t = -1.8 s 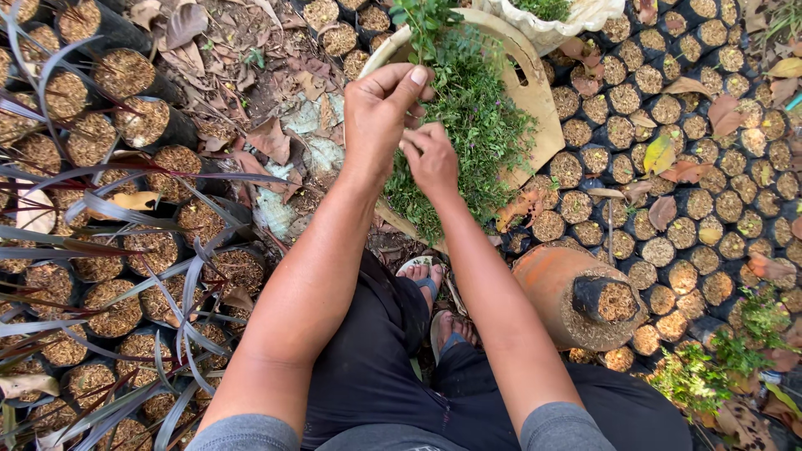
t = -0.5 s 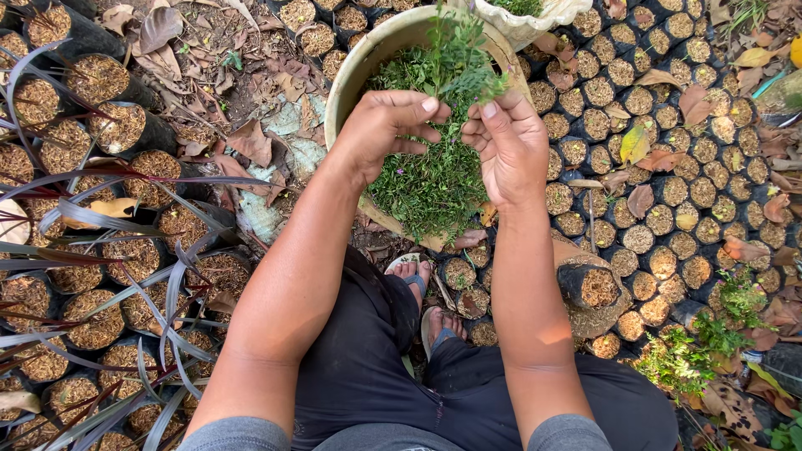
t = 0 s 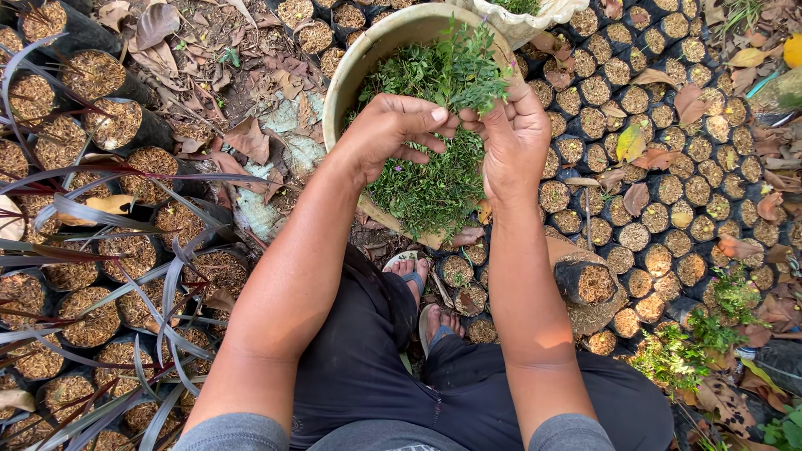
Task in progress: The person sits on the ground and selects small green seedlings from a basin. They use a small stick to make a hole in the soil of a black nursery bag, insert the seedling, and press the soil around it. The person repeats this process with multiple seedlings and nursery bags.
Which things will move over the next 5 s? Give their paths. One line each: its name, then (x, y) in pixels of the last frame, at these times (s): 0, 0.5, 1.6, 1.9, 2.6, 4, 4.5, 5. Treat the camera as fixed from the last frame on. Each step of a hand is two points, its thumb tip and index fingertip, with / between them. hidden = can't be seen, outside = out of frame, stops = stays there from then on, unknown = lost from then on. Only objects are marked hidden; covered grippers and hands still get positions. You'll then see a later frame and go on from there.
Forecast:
bunch of green seedlings: (469, 73) (480, 88) (641, 189) (708, 258) (626, 274) (598, 275) (590, 269) (584, 268)
black nursery bag with soil: (585, 282) (585, 282) (585, 282) (585, 282) (585, 282) (574, 283) (577, 279) (569, 278)
left hand: (442, 112)/(450, 118) (448, 120)/(451, 133) (590, 206)/(577, 226) (647, 261)/(628, 274) (583, 252)/(578, 245) (580, 265)/(590, 265) (575, 249)/(585, 242) (561, 259)/(570, 263)
right hand: (488, 99)/(491, 79) (466, 132)/(470, 114) (598, 208)/(588, 205) (676, 276)/(678, 259) (606, 276)/(620, 306) (588, 291)/(606, 269) (602, 294)/(606, 273) (602, 293)/(592, 277)

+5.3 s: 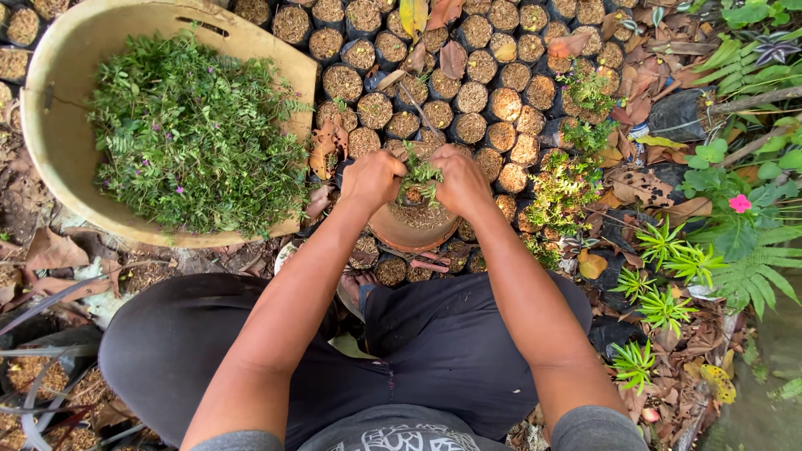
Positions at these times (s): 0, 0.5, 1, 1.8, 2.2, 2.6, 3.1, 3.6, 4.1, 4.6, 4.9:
bunch of green seedlings: (420, 173) (419, 171) (419, 161) (351, 167) (318, 167) (256, 204) (331, 169) (267, 174) (230, 227) (272, 325) (264, 337)
black nursery bag with soil: (414, 192) (414, 187) (412, 176) (325, 194) (287, 199) (238, 233) (310, 183) (248, 197) (200, 235) (240, 317) (229, 333)
left hand: (392, 183)/(404, 178) (391, 181)/(400, 174) (389, 160)/(385, 151) (268, 202)/(265, 191) (175, 302)/(169, 279) (142, 271)/(149, 261) (212, 251)/(216, 250) (177, 246)/(175, 237) (141, 236)/(152, 244) (253, 223)/(283, 217) (248, 214)/(267, 222)
right hand: (450, 185)/(429, 171) (437, 183)/(430, 166) (434, 165)/(437, 166) (370, 179)/(354, 180) (336, 185)/(318, 179) (277, 209)/(269, 213) (361, 160)/(347, 141) (290, 166)/(277, 173) (227, 198)/(227, 208) (241, 294)/(252, 288) (228, 297)/(221, 298)

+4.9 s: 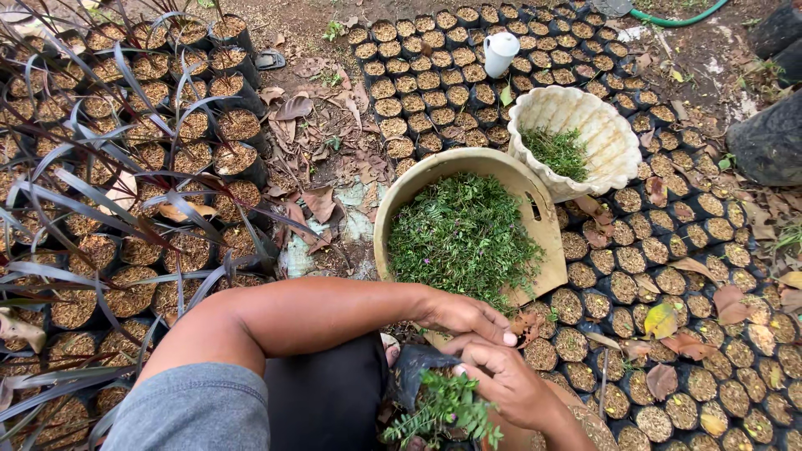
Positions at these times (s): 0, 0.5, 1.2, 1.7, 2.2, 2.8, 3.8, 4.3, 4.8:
bunch of green seedlings: (445, 408) (465, 394) (476, 391) (475, 382) (479, 389) (491, 378) (506, 374) (499, 378) (493, 387)
black nursery bag with soil: (424, 377) (430, 371) (440, 371) (439, 364) (442, 366) (448, 365) (458, 360) (452, 362) (452, 369)
left hand: (507, 339)/(505, 352) (521, 340)/(522, 368) (536, 343)/(534, 375) (535, 338)/(535, 370) (534, 336)/(533, 365) (540, 331)/(546, 356) (548, 324)/(554, 349) (537, 327)/(549, 347) (536, 335)/(542, 367)
right hand: (462, 366)/(448, 358) (481, 365)/(468, 372) (488, 363)/(469, 359) (488, 360)/(472, 345) (486, 357)/(467, 347) (493, 359)/(475, 347) (497, 347)/(484, 344) (493, 348)/(483, 348) (492, 350)/(484, 353)

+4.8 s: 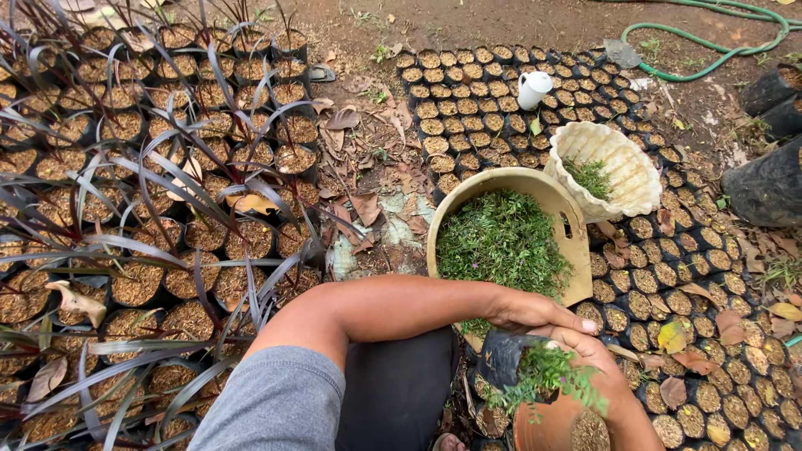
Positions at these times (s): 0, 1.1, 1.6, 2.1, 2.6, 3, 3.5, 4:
right hand: (549, 340)/(538, 344) (561, 355)/(538, 341) (554, 349)/(535, 348) stops

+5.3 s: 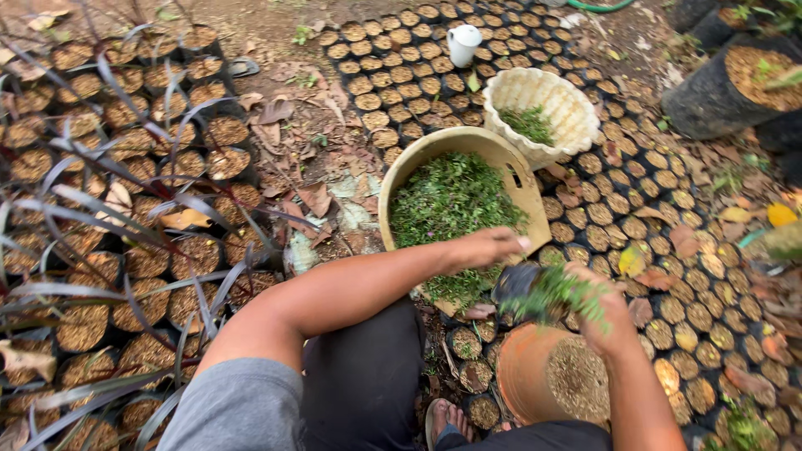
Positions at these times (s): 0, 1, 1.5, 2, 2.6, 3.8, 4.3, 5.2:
bunch of green seedlings: (559, 294) outside outside outside outside outside hidden hidden
black nursery bag with soil: (520, 288) outside outside outside outside outside hidden hidden
black nursery bag with soil: hidden hidden hidden hidden hidden (625, 422) (567, 378) (567, 378)
upturned terracotta pot: (554, 376) (554, 376) (554, 376) (554, 376) (554, 376) (554, 376) (554, 376) (510, 328)
left hand: (525, 246)/(519, 252) (591, 388)/(582, 386) (560, 379)/(556, 376) (558, 370)/(552, 369) (522, 335)/(515, 331) (497, 325)/(489, 319) (553, 346)/(528, 321) (523, 307)/(492, 281)
right hand: (568, 275)/(557, 281) outside outside outside outside (654, 436)/(647, 436) (616, 397)/(603, 389) (571, 333)/(552, 332)

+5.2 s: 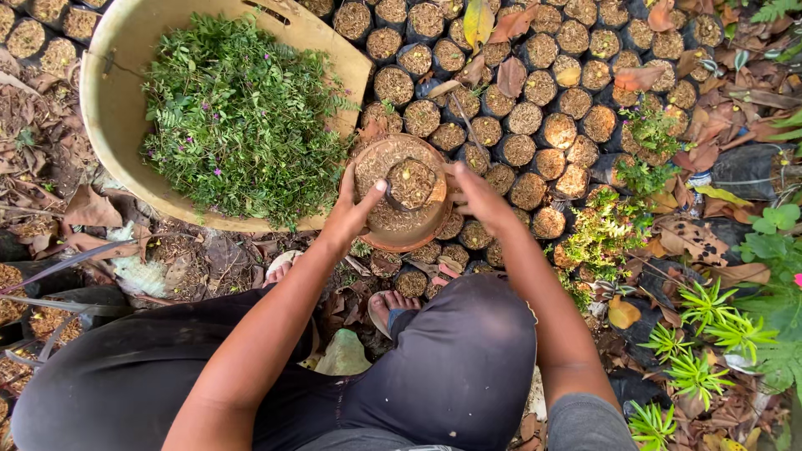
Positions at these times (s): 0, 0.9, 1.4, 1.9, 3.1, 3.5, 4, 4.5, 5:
black nursery bag with soil: (410, 184) (424, 189) (428, 184) (431, 179) stops
small wooden stick: (469, 125) (513, 151) (550, 144) (586, 156) (473, 144) (452, 165) (442, 167) (455, 162) (438, 164)
left hand: (382, 187)/(350, 164) (408, 182)/(412, 176) (423, 195)/(425, 185) (415, 187)/(429, 180) (415, 182)/(412, 156) stops
right hand: (457, 166)/(448, 168) (505, 160)/(504, 152) (521, 167)/(517, 160) (553, 179)/(548, 170) (436, 173)/(442, 168) (422, 185)/(435, 175) (413, 185)/(425, 170) (430, 182)/(446, 174) (417, 185)/(435, 177)

